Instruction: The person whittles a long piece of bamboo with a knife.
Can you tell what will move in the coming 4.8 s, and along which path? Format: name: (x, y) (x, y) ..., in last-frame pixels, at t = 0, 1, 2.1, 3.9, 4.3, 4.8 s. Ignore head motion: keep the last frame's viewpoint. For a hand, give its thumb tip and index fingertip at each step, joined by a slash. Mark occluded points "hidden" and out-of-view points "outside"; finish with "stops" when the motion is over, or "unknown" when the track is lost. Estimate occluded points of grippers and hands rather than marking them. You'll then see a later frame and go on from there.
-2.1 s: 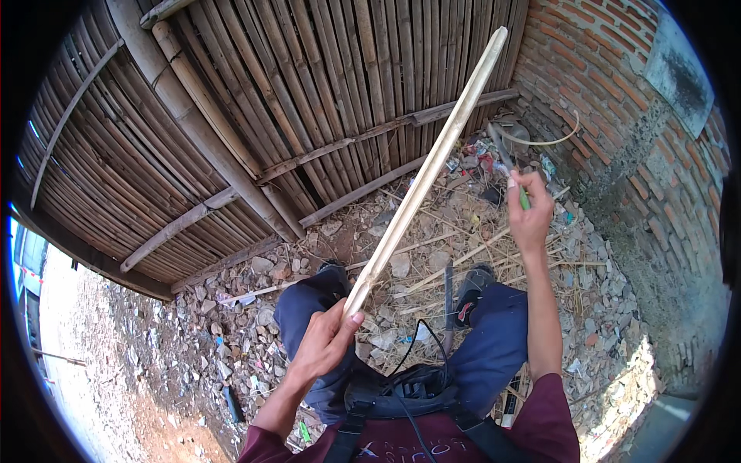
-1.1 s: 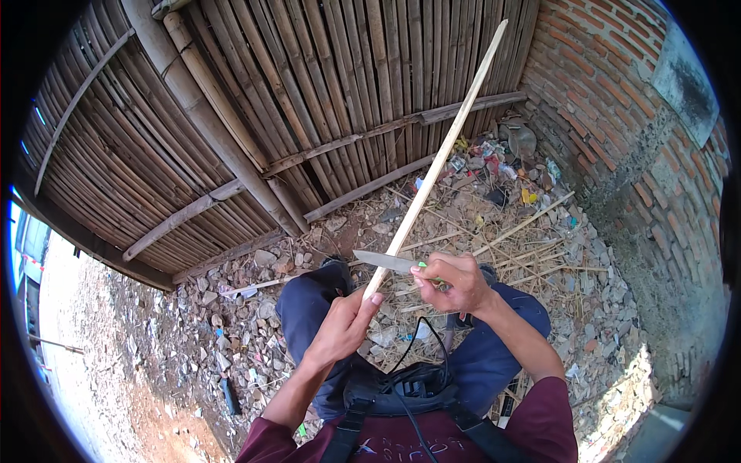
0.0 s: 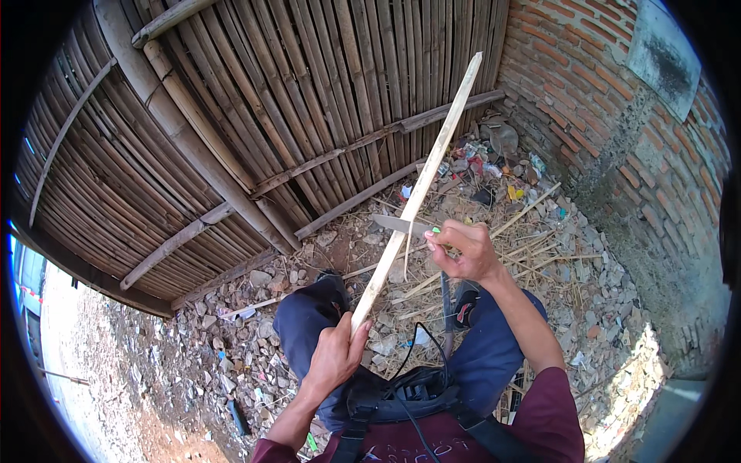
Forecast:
long pale bamboo strip: (411, 208) (391, 230) (415, 234) (436, 249) (432, 257) (414, 216)
green-handled knife: (418, 229) (417, 226) (500, 158) (509, 160) (553, 188) (428, 221)
left hand: (366, 326)/(360, 327) (356, 305)/(355, 333) (364, 338)/(359, 350) (376, 341)/(362, 344) (362, 356)/(347, 363) (366, 312)/(362, 334)
right hand: (438, 236)/(436, 233) (430, 240)/(431, 236) (501, 169)/(502, 170) (508, 171)/(508, 172) (539, 177)/(540, 178) (443, 234)/(443, 228)

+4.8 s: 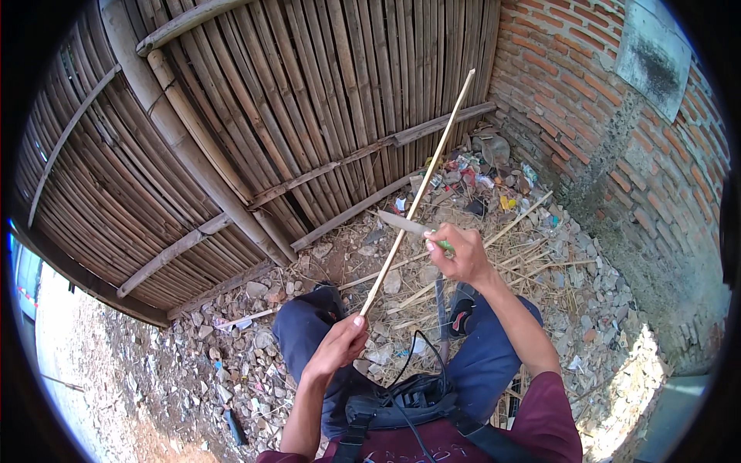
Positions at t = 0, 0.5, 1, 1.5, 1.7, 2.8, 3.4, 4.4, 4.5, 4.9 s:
long pale bamboo strip: (405, 225) (404, 223) (400, 224) (398, 214) (398, 218) (409, 229) (406, 226) (370, 191) (389, 187) (434, 185)
green-handled knife: (419, 229) (385, 278) (471, 186) (383, 276) (382, 279) (387, 272) (393, 257) (485, 148) (471, 156) (453, 183)
left hand: (361, 317)/(357, 339) (362, 312)/(361, 337) (350, 330)/(349, 352) (361, 305)/(363, 327) (365, 306)/(366, 319) (369, 322)/(364, 329) (364, 320)/(357, 327) (364, 262)/(353, 271) (376, 263)/(364, 270) (402, 268)/(382, 272)
right hand: (434, 241)/(434, 235) (401, 290)/(399, 285) (471, 194)/(472, 195) (405, 283)/(403, 278) (402, 289)/(399, 285) (407, 283)/(406, 280) (422, 257)/(417, 255) (481, 160)/(477, 154) (460, 166)/(449, 159) (439, 182)/(425, 179)

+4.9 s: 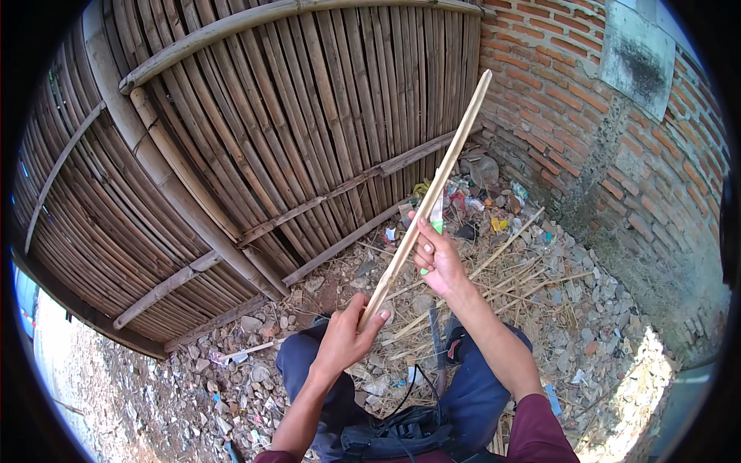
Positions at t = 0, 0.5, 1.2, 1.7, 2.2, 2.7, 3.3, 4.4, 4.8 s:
long pale bamboo strip: (417, 223) (401, 220) (391, 246) (391, 247) (385, 246) (393, 252) (400, 254) (376, 263) (351, 261)
green-handled knife: (437, 220) (463, 200) (383, 272) (389, 273) (451, 210) (414, 241) (394, 276) (440, 208) (478, 214)
left hand: (387, 310)/(367, 314) (379, 261)/(384, 285) (374, 280)/(377, 301) (372, 288)/(371, 302) (361, 303)/(359, 316) (372, 283)/(372, 298) (383, 281)/(386, 296) (342, 315)/(345, 328) (327, 310)/(327, 324)
right hand: (422, 220)/(408, 216) (462, 204)/(455, 193) (398, 285)/(390, 275) (404, 283)/(393, 276) (456, 227)/(453, 221) (431, 253)/(427, 242) (413, 286)/(404, 279) (453, 224)/(450, 218) (483, 226)/(483, 221)

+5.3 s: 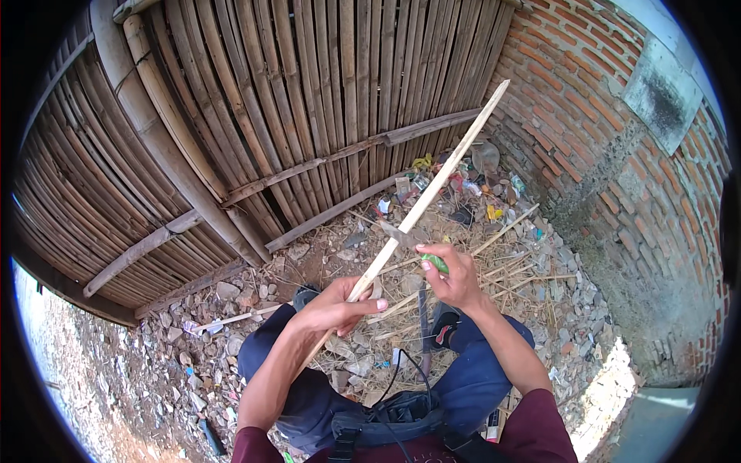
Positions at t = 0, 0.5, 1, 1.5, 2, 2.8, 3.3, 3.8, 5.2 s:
long pale bamboo strip: (396, 237) (413, 247) (399, 258) (400, 270) (387, 255) (389, 260) (416, 285) (367, 253) (396, 261)
green-handled knife: (412, 243) (420, 248) (387, 274) (473, 197) (386, 279) (424, 235) (498, 202) hidden (435, 216)
left hand: (388, 300)/(362, 303) (396, 286)/(376, 298) (388, 286)/(376, 299) (381, 304)/(368, 314) (368, 295)/(358, 297) (370, 300)/(359, 300) (381, 325)/(372, 321) (352, 305)/(340, 307) (377, 303)/(364, 302)
right hand: (428, 262)/(425, 246) (431, 265)/(426, 255) (403, 285)/(396, 276) (475, 209)/(473, 206) (403, 291)/(395, 282) (433, 252)/(428, 245) (500, 207)/(499, 202) (521, 274)/(522, 277) (443, 233)/(441, 229)

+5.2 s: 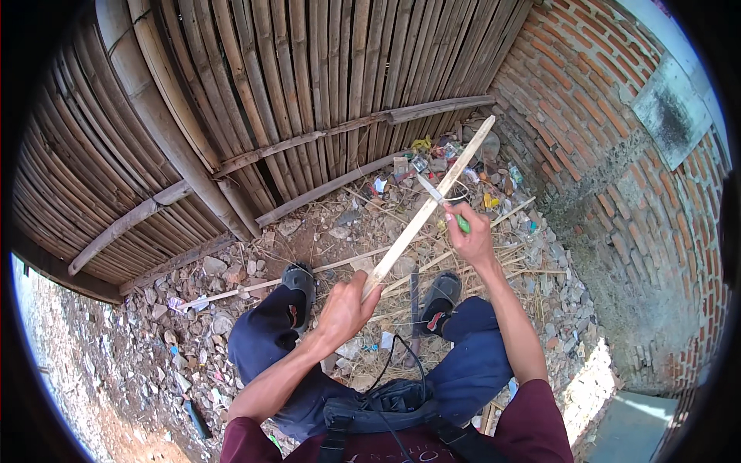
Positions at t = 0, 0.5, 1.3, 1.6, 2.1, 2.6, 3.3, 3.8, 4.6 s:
long pale bamboo strip: (399, 245) (425, 246) (399, 244) (391, 248) (391, 252) (385, 240) (384, 239) (391, 237) (443, 277)
green-handled knife: (442, 201) (431, 218) (409, 249) (394, 261) (431, 222) (397, 252) (385, 263) (434, 208) hidden
left hand: (378, 289)/(363, 287) (364, 313)/(347, 314) (403, 282)/(380, 291) (389, 285)/(373, 290) (377, 299)/(363, 302) (373, 285)/(358, 290) (370, 284)/(355, 287) (368, 293)/(352, 297) (378, 337)/(363, 336)
right hand: (449, 220)/(447, 215) (517, 250)/(518, 249) (421, 260)/(415, 250) (406, 274)/(399, 265) (434, 231)/(432, 225) (411, 263)/(406, 255) (396, 278)/(391, 270) (442, 218)/(440, 214) (517, 230)/(518, 230)

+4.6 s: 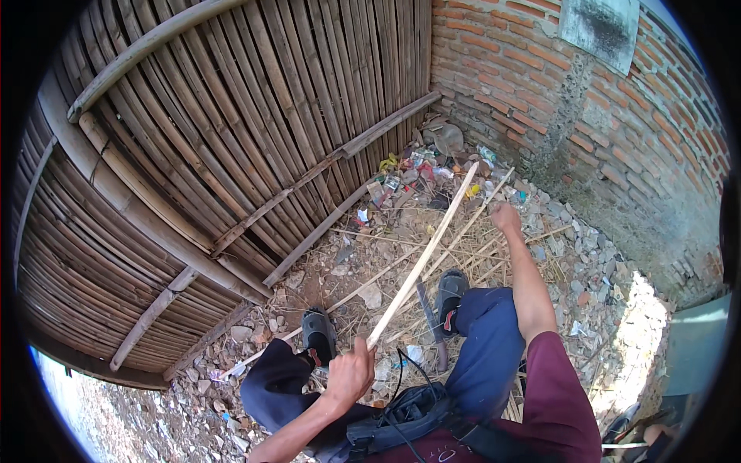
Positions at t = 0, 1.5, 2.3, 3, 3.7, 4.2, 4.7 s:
long pale bamboo strip: (411, 279) (369, 239) (371, 247) (382, 269) (374, 235) (395, 227) (379, 246)
green-handled knife: hidden (368, 261) (423, 177) (471, 180) (398, 232) (408, 213) (400, 209)
left hand: (370, 350)/(357, 353) (365, 286)/(359, 289) (358, 323)/(350, 328) (350, 358)/(341, 367) (371, 305)/(359, 307) (381, 305)/(373, 313) (368, 345)/(356, 353)
right hand: (487, 206)/(488, 206) (385, 267)/(378, 261) (428, 192)/(426, 188) (466, 184)/(471, 178) (404, 245)/(396, 244) (418, 224)/(412, 223) (414, 216)/(411, 219)

